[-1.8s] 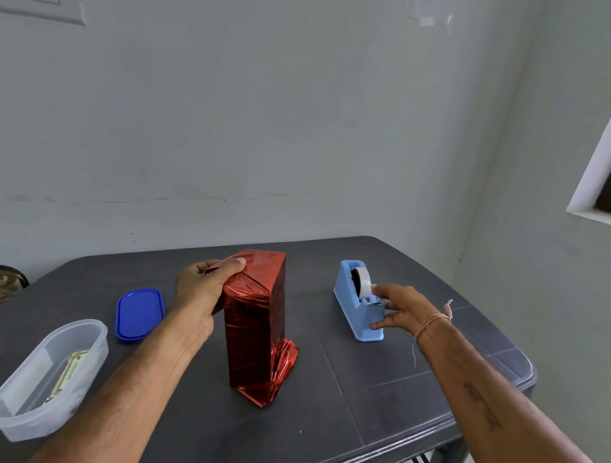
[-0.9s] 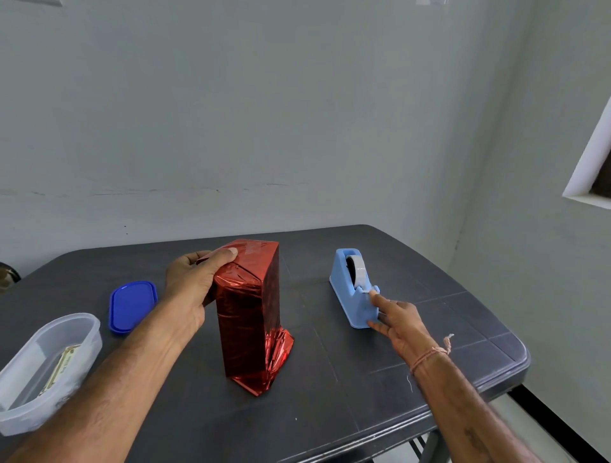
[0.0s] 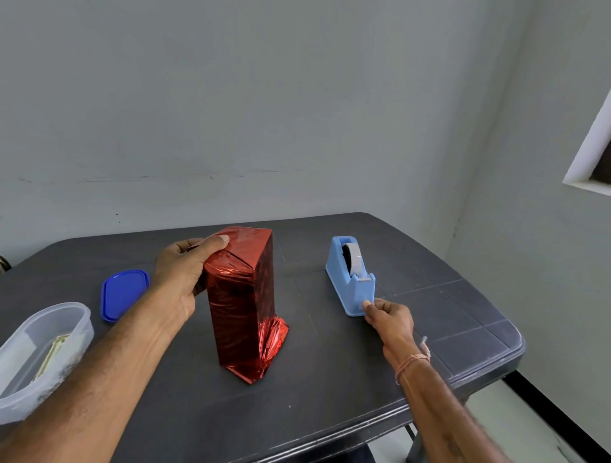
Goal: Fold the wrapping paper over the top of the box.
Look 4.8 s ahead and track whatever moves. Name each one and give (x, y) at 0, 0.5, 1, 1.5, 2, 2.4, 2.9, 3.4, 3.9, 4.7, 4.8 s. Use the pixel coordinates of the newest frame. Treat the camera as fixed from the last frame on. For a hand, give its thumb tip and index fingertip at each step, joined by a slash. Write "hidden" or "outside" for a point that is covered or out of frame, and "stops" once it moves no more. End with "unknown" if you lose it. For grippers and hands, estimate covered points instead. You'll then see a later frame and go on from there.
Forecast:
strip of clear tape: (365, 301) (306, 238) (233, 240) (248, 257) (243, 257) (238, 256) (231, 254) hidden hidden hidden hidden
left hand: (229, 238)/(213, 240) (230, 238)/(213, 240) (226, 237)/(210, 239) (227, 235)/(209, 238) (230, 236)/(211, 238) (226, 238)/(211, 240) (227, 239)/(214, 237) (248, 247)/(250, 219) (253, 241)/(233, 201) (248, 235)/(236, 218) (246, 234)/(239, 221)
right hand: (364, 305)/(364, 311) (306, 233)/(310, 256) (231, 236)/(247, 247) (270, 242)/(279, 238) (245, 252)/(269, 242) (223, 249)/(255, 237) (250, 227)/(244, 242) (263, 240)/(265, 249) (238, 212)/(241, 226) (235, 206)/(235, 211) (237, 197)/(234, 205)

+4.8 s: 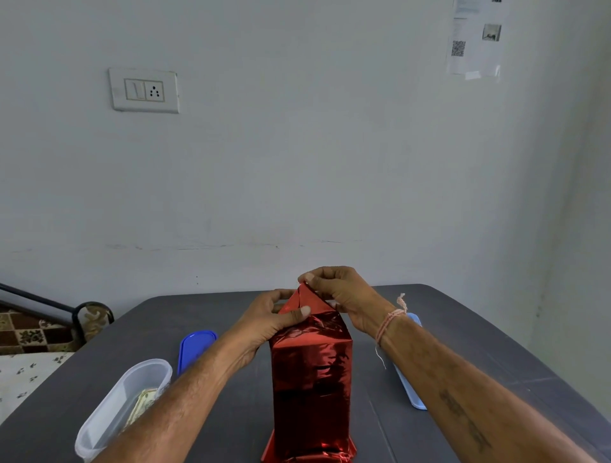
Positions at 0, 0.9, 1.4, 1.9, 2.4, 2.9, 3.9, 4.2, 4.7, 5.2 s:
box wrapped in shiny red paper: (312, 380) (311, 377) (311, 377) (311, 384) (315, 392) (316, 397) (309, 389) (313, 380) (315, 376) (316, 376)
left hand: (313, 312)/(305, 297) (301, 289)/(303, 290) (301, 274)/(304, 288) (308, 363)/(296, 304) (312, 356)/(298, 316) (317, 361)/(306, 325) (310, 331)/(304, 329) (308, 326)/(304, 321) (310, 315)/(311, 309) (320, 317)/(314, 310)
right hand: (306, 276)/(302, 282) (309, 288)/(305, 286) (307, 286)/(306, 287) (307, 282)/(307, 286) (317, 309)/(320, 310) (321, 332)/(325, 330) (322, 311)/(326, 324) (312, 311)/(321, 315) (320, 310)/(321, 309) (334, 310)/(332, 309)

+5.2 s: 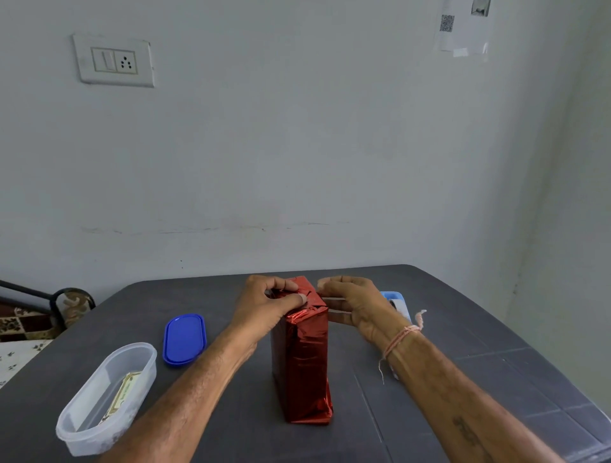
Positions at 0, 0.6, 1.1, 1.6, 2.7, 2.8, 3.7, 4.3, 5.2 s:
strip of clear tape: hidden hidden hidden hidden (416, 347) (415, 359) (303, 278) (302, 291) hidden
right hand: (320, 289)/(317, 288) (405, 323)/(416, 333) (408, 339)/(415, 340) (408, 332)/(410, 336) (416, 352)/(413, 361) (412, 359)/(412, 366) (297, 270)/(307, 284) (296, 296)/(316, 291) (305, 288)/(312, 309)

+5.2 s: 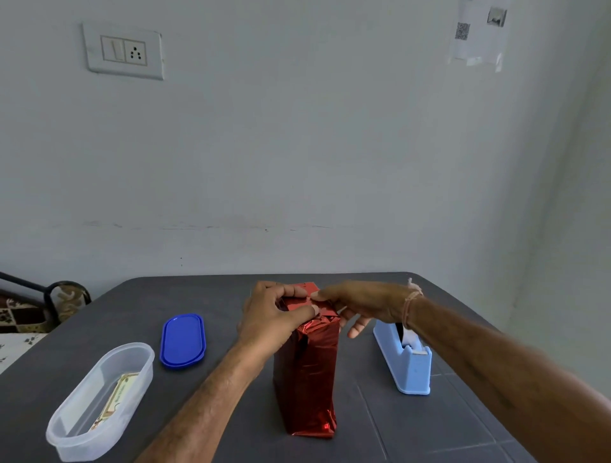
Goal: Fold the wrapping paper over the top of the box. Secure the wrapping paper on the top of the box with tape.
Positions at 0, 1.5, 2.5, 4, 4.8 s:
box wrapped in shiny red paper: (306, 363) (309, 363) (296, 342) (316, 351) (319, 346)
left hand: (321, 308)/(310, 288) (310, 296)/(306, 292) (266, 281)/(279, 322) (369, 291)/(343, 291) (319, 342)/(289, 287)
right hand: (313, 294)/(317, 316) (324, 326)/(320, 301) (334, 321)/(311, 348) (328, 332)/(340, 296) (361, 267)/(368, 252)

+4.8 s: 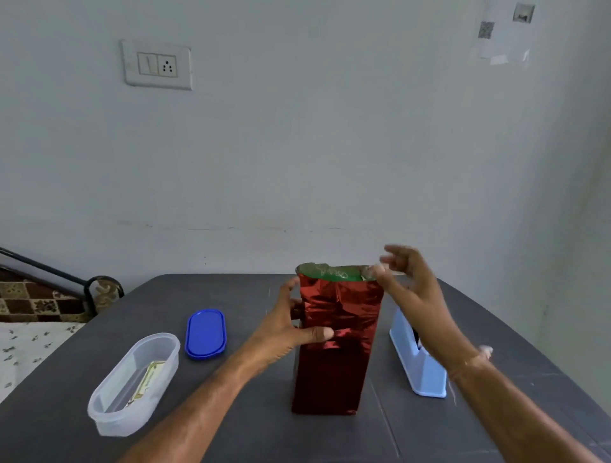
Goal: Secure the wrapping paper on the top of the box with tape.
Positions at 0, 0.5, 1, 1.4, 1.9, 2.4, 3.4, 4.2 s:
left hand: (333, 338)/(305, 285) (335, 337)/(313, 295) (332, 335)/(312, 290) (329, 330)/(319, 288) (326, 330)/(315, 272) (324, 325)/(329, 283) (311, 288)/(328, 290) (322, 304)/(327, 282)
right hand: (375, 266)/(382, 252) (308, 273)/(332, 286) (320, 235)/(322, 257) (382, 298)/(374, 283) (348, 319)/(349, 281) (345, 327)/(343, 285) (348, 322)/(349, 321) (362, 293)/(351, 269)

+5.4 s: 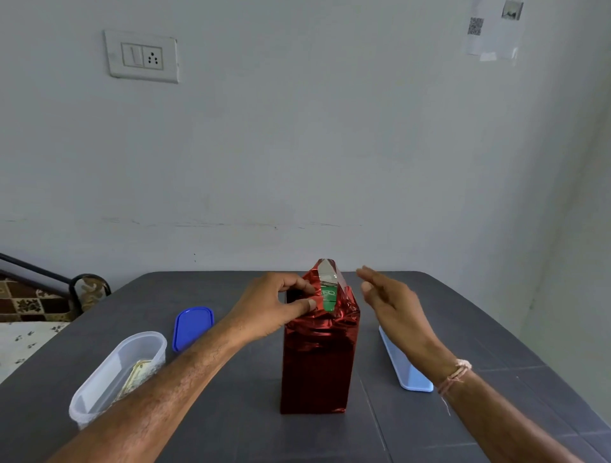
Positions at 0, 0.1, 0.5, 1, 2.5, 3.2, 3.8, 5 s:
left hand: (314, 303)/(315, 291) (315, 303)/(316, 290) (314, 302)/(315, 291) (318, 304)/(316, 290) (327, 303)/(327, 281) (330, 305)/(327, 283) (329, 304)/(328, 286) (332, 310)/(329, 288)
right hand: (361, 285)/(357, 266) (357, 296)/(351, 281) (333, 309)/(327, 285) (332, 305)/(322, 289) (323, 319)/(337, 276) (364, 304)/(372, 277) (416, 341)/(425, 349) (422, 357)/(423, 367)

